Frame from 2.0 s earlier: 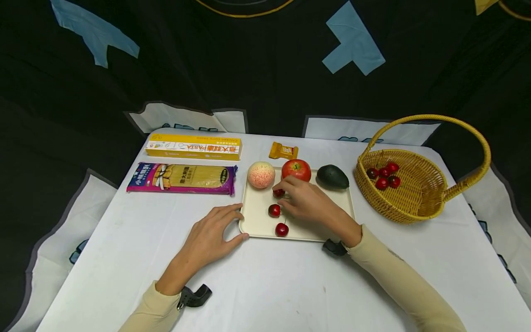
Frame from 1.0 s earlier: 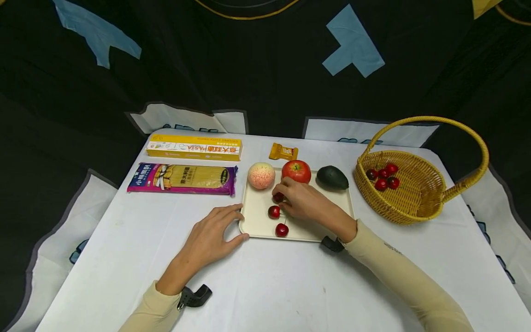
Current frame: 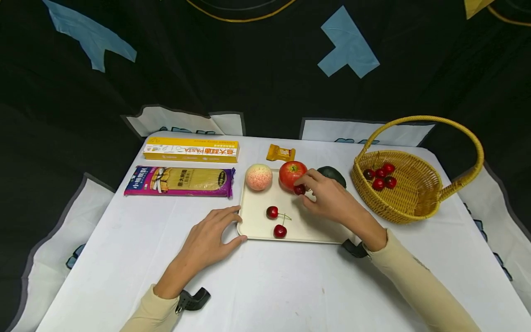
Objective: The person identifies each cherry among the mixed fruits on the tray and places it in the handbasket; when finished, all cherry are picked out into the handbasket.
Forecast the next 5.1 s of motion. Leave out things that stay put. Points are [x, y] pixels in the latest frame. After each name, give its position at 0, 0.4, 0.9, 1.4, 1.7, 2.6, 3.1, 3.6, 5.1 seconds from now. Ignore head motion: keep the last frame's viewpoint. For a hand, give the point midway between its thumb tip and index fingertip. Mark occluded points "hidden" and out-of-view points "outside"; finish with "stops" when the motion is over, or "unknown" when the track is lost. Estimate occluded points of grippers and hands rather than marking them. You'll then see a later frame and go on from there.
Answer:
red cherry: [300, 189] [321, 180] [351, 170] [374, 169] [378, 171] [382, 175] hidden hidden [380, 180]
right hand: [291, 191] [314, 184] [343, 173] [365, 170] [369, 172] [374, 178] [370, 175] [355, 171] [270, 211]

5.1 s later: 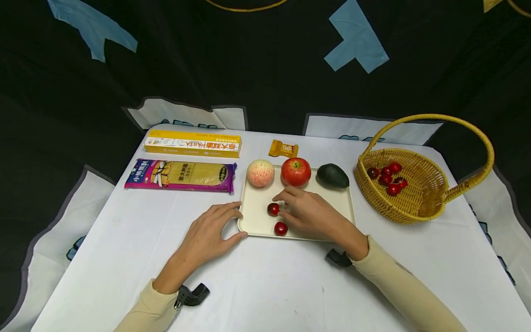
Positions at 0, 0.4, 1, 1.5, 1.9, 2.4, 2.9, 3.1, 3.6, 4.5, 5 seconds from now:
red cherry: [273, 209] [274, 209] [278, 206] [289, 202] [302, 191] [328, 175] [361, 163] [371, 161] [379, 166] [382, 176] [380, 178]
right hand: [272, 208] [268, 212] [273, 209] [283, 205] [295, 194] [321, 177] [353, 165] [362, 163] [371, 166] [371, 176] [370, 177]

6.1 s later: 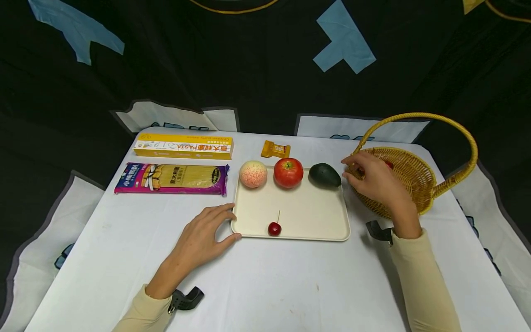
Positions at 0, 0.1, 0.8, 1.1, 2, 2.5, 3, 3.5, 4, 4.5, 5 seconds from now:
red cherry: [274, 229] [274, 229] [274, 229] [274, 229] [274, 229] [276, 225] [296, 200] [327, 176] [353, 163] [365, 164] [372, 170]
right hand: [336, 171] [333, 173] [293, 197] [282, 208] [268, 231] [270, 228] [289, 204] [320, 180] [345, 166] [356, 165] [361, 169]

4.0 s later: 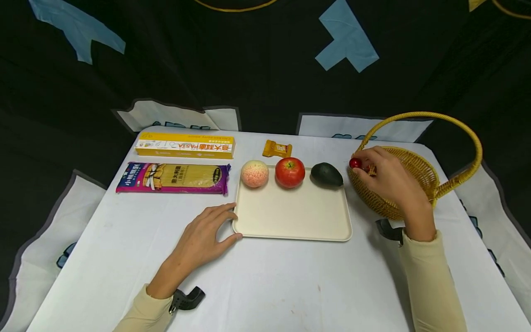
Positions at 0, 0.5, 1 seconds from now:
red cherry: [355, 163] [368, 164] [374, 169]
right hand: [348, 166] [358, 165] [363, 169]

